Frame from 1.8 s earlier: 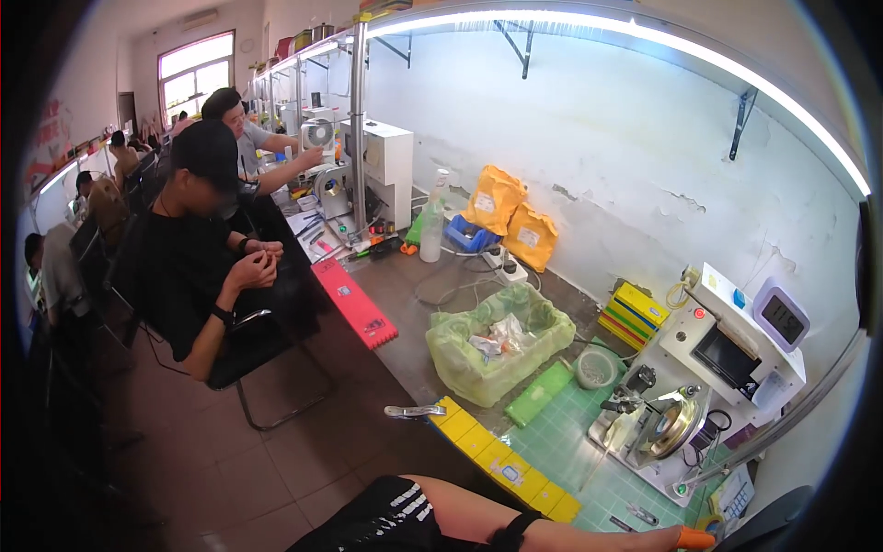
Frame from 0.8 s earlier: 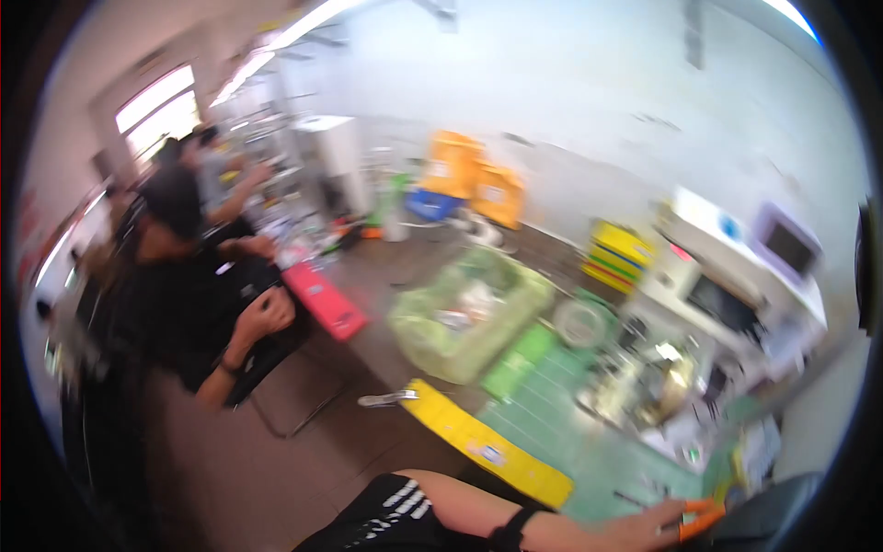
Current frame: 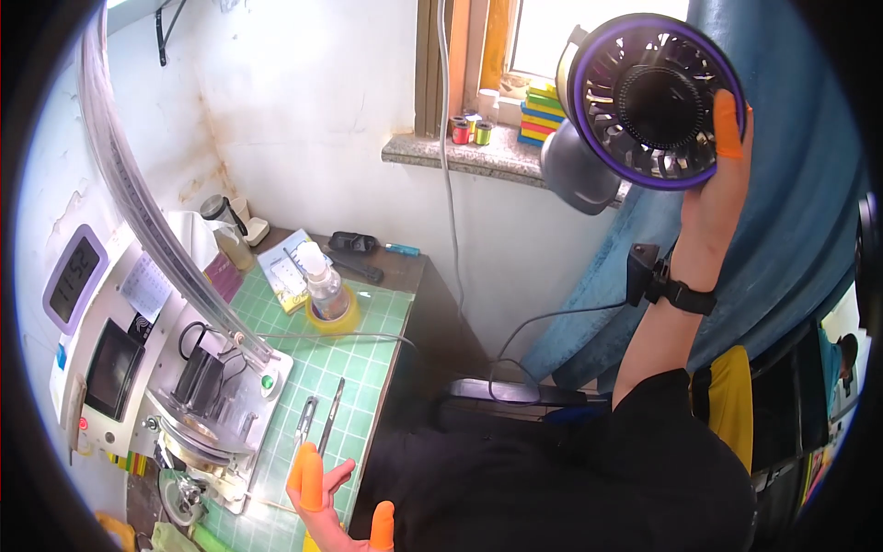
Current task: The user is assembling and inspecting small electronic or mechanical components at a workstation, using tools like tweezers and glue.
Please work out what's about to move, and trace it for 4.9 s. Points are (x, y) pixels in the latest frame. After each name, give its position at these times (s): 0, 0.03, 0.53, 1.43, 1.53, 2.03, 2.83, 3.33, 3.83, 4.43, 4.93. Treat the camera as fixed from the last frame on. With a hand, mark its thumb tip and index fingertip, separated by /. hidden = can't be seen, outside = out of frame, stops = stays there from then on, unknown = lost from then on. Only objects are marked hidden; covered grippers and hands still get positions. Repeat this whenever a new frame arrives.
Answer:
gray desk fan with purple rim: (648, 108) (650, 103) (596, 101) (771, 161) (790, 174) (765, 164) (728, 168) (726, 168) (717, 161) (718, 164) (715, 157)
left hand: (385, 501)/(329, 459) (384, 501)/(331, 460) (376, 501)/(344, 471) (341, 502)/(326, 475) (342, 501)/(318, 466) (361, 505)/(325, 464) (372, 486)/(342, 442) stops
right hand: (724, 102)/(706, 80) (720, 93)/(710, 73) (623, 73)/(656, 59) (781, 133)/(823, 173) (801, 144)/(844, 191) (797, 158)/(816, 179) (759, 159)/(776, 161) (756, 160)/(772, 157) (742, 147)/(758, 144) (752, 153)/(756, 142) (742, 141)/(749, 129)

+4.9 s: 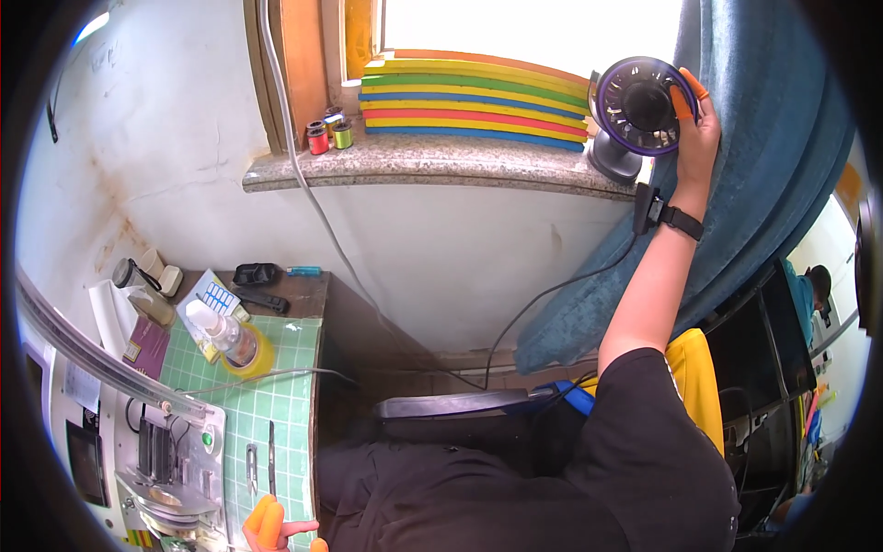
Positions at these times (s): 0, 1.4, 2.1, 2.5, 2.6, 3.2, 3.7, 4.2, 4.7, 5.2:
gray desk fan with purple rim: (639, 110) (718, 158) (728, 179) (706, 167) (710, 167) (702, 181) (711, 130) (563, 74) (596, 90) (679, 126)
blue curtain: (766, 172) (766, 172) (766, 172) (766, 172) (766, 172) (766, 172) (766, 172) (766, 172) (745, 228) (756, 260)
orange foam strip: (497, 59) (497, 59) (591, 84) (502, 65) (506, 58) hidden hidden hidden hidden hidden
yellow foam strip: (490, 69) (490, 69) (587, 91) (498, 73) (502, 66) hidden hidden hidden hidden hidden
left hand: (316, 541)/(275, 505) (387, 255)/(402, 185) (591, 105)/(614, 75) (596, 95)/(596, 75) (595, 88)/(597, 69) (681, 94)/(673, 64) (701, 163)/(720, 88) outside (569, 4)/outside (700, 86)/(688, 56)
right hand: (672, 88)/(680, 73) (742, 181)/(760, 163) (764, 200)/(775, 182) (763, 174)/(768, 156) (762, 169)/(765, 152) (763, 160)/(757, 146) (763, 199)/(787, 175) (680, 208)/(771, 229) (762, 315)/(767, 324) (751, 343)/(758, 351)

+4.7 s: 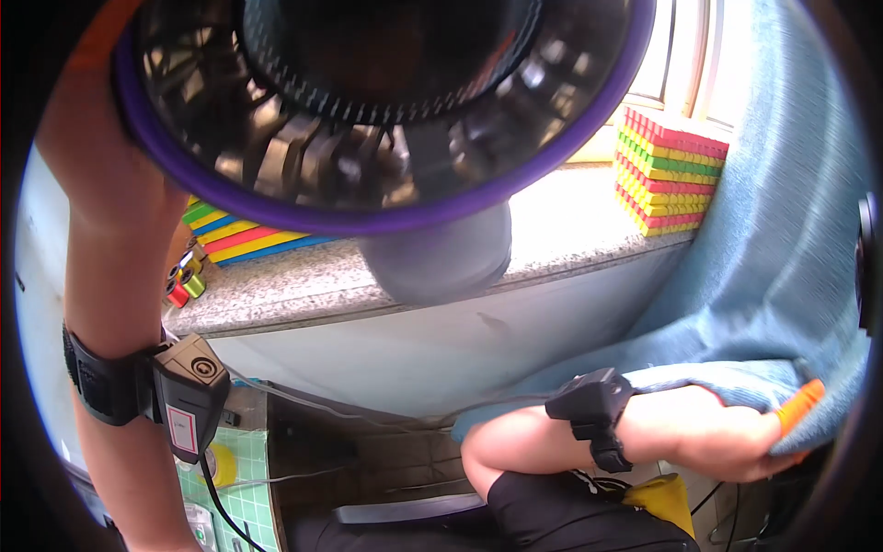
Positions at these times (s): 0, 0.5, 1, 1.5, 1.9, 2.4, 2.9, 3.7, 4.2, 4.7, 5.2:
gray desk fan with purple rim: (393, 90) (635, 94) (595, 102) (587, 105) (601, 108) (603, 111) (588, 114) hidden hidden hidden hidden
blue curtain: (773, 248) (781, 286) (766, 291) (774, 284) (777, 275) (777, 277) (770, 279) (542, 155) (510, 214) (510, 214) hidden
right hand: (799, 385)/(802, 376) (780, 407)/(788, 400) (766, 408)/(777, 402) (769, 418)/(785, 408) (764, 417)/(786, 406) (767, 424)/(795, 408) (772, 424)/(798, 397) (585, 310)/(652, 245) (301, 542)/(246, 505) unknown

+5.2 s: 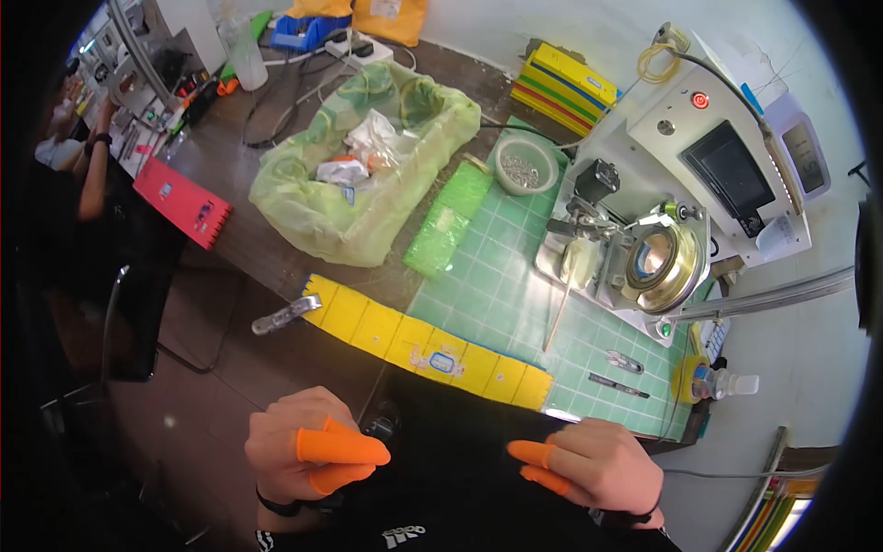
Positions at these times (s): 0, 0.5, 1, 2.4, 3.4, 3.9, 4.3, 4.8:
metal thread snips: (625, 363) (625, 363) (625, 363) (625, 365) (609, 275) (607, 280) (595, 301) (603, 289)
left hand: (386, 472)/(373, 451) (487, 453)/(501, 428) (579, 229)/(598, 206) (608, 209)/(608, 209) (597, 211)/(601, 210) (594, 198)/(596, 202) (575, 216)/(592, 173) (597, 215)/(590, 210)
right hand: (529, 468)/(548, 462) (563, 446)/(572, 433) (644, 399)/(640, 390) (621, 374)/(626, 354) (618, 265)/(604, 281) (622, 267)/(602, 283) (619, 284)/(585, 298) (622, 276)/(591, 286)

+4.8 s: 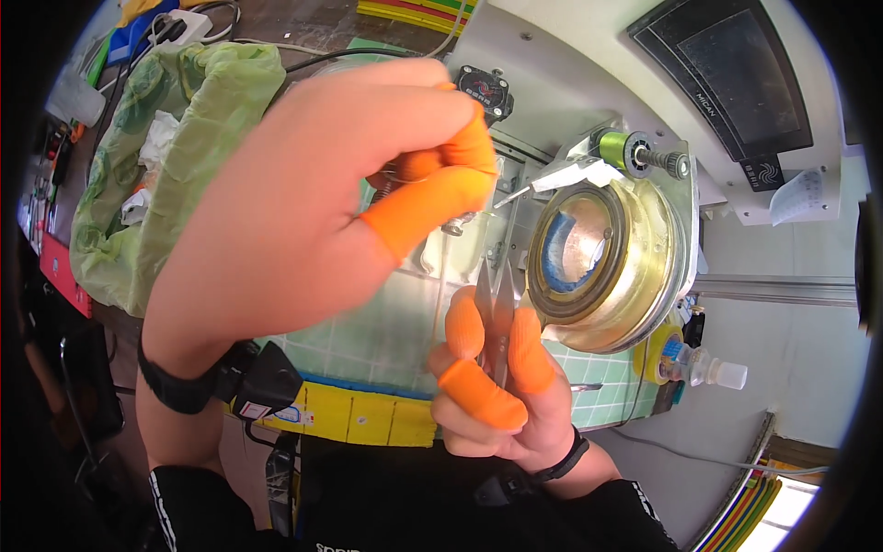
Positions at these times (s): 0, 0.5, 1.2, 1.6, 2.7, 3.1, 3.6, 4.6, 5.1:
metal thread snips: (495, 324) (492, 289) (493, 327) (501, 338) (488, 287) (485, 286) (484, 277) (497, 481) (559, 439)
left hand: (459, 197)/(442, 186) (480, 173)/(474, 196) (465, 251)/(475, 197) (403, 228)/(418, 203) (475, 204)/(459, 211) (470, 203)/(459, 211) (469, 207)/(463, 210) (209, 329)/(217, 306) (221, 309)/(224, 282)
right hand: (530, 304)/(452, 345) (528, 274)/(456, 311) (521, 302)/(453, 338) (528, 315)/(462, 356) (526, 277)/(454, 299) (520, 270)/(449, 297) (519, 269)/(453, 283) (499, 487)/(474, 477) (524, 433)/(531, 425)

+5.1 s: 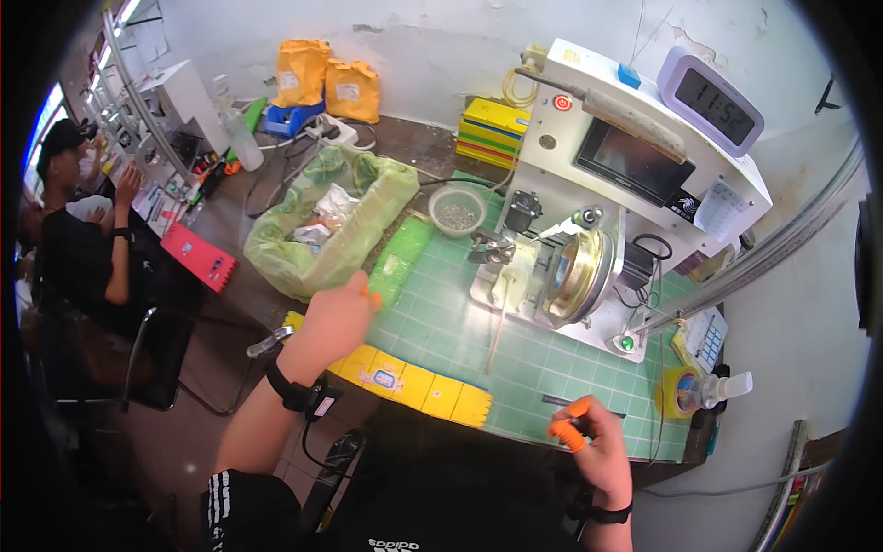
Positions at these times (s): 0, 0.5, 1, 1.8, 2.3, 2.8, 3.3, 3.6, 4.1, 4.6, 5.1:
metal thread snips: (579, 425) (595, 407) hidden hidden hidden hidden hidden hidden hidden hidden hidden
left hand: (358, 313)/(365, 299) (311, 363)/(327, 326) (503, 462)/(533, 405) (480, 432)/(496, 418) unknown
right hand: (554, 426)/(560, 423) (586, 407)/(589, 392) (518, 437)/(521, 410) (508, 427)/(493, 439) (491, 413)/(473, 405) (483, 418)/(471, 408) (472, 422)/(463, 411) (472, 422)/(463, 410) (456, 426)/(451, 413) (463, 420)/(461, 410) (424, 418)/(423, 403)

